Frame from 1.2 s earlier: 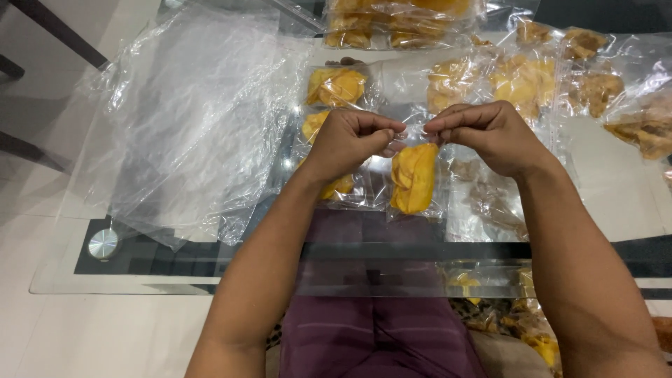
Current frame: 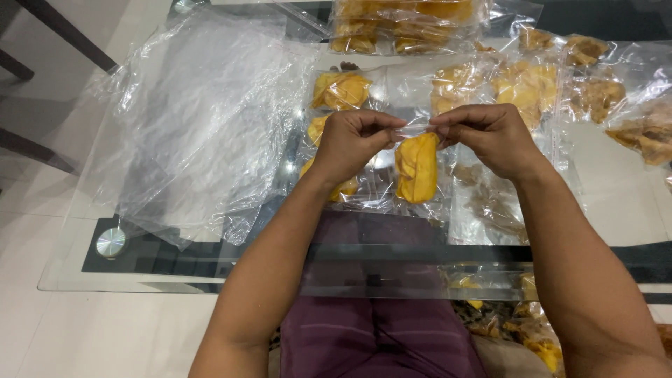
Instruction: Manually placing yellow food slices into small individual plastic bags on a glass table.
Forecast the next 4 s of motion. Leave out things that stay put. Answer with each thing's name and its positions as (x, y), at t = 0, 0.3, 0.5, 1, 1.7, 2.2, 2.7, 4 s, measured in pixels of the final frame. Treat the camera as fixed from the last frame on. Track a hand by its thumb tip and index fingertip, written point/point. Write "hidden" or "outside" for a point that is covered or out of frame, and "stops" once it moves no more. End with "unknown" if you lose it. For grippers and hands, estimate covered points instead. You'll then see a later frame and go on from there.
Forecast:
small clear bag of yellow slices: (417, 166) (414, 160) (414, 158) (422, 148) (400, 104) (543, 30) (598, 90) (498, 151)
large clear plastic bag: (462, 189) (462, 189) (462, 189) (462, 189) (462, 189) (462, 189) (462, 189) (518, 174)
left hand: (398, 135)/(405, 120) (383, 131)/(401, 117) (386, 129)/(397, 115) (406, 121)/(404, 117) (435, 145)/(426, 141) (420, 134)/(414, 129) (387, 110)/(388, 110) (493, 178)/(487, 122)
right hand: (440, 130)/(436, 120) (435, 128)/(431, 119) (436, 121)/(428, 119) (448, 107)/(441, 108) (435, 118)/(429, 138) (580, 55)/(576, 60) (656, 81)/(644, 85) (524, 140)/(519, 111)

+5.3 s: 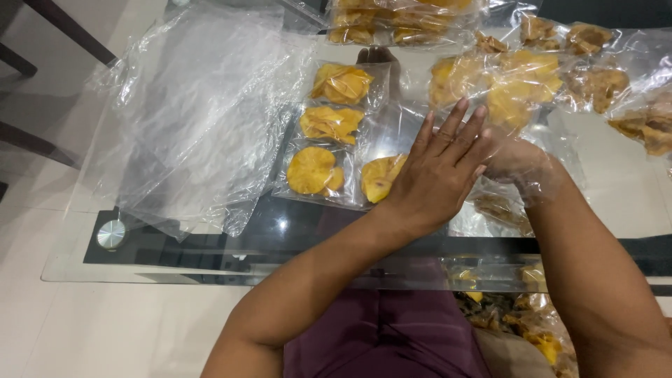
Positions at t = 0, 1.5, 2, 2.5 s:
large clear plastic bag: (467, 166) (461, 160) (470, 151) (474, 152)
left hand: (482, 164)/(494, 131) (433, 161)/(429, 115) (445, 162)/(429, 116) (454, 168)/(425, 165)
right hand: (456, 157)/(445, 142) (475, 160)/(459, 159) (549, 94)/(547, 98) (503, 117)/(529, 124)

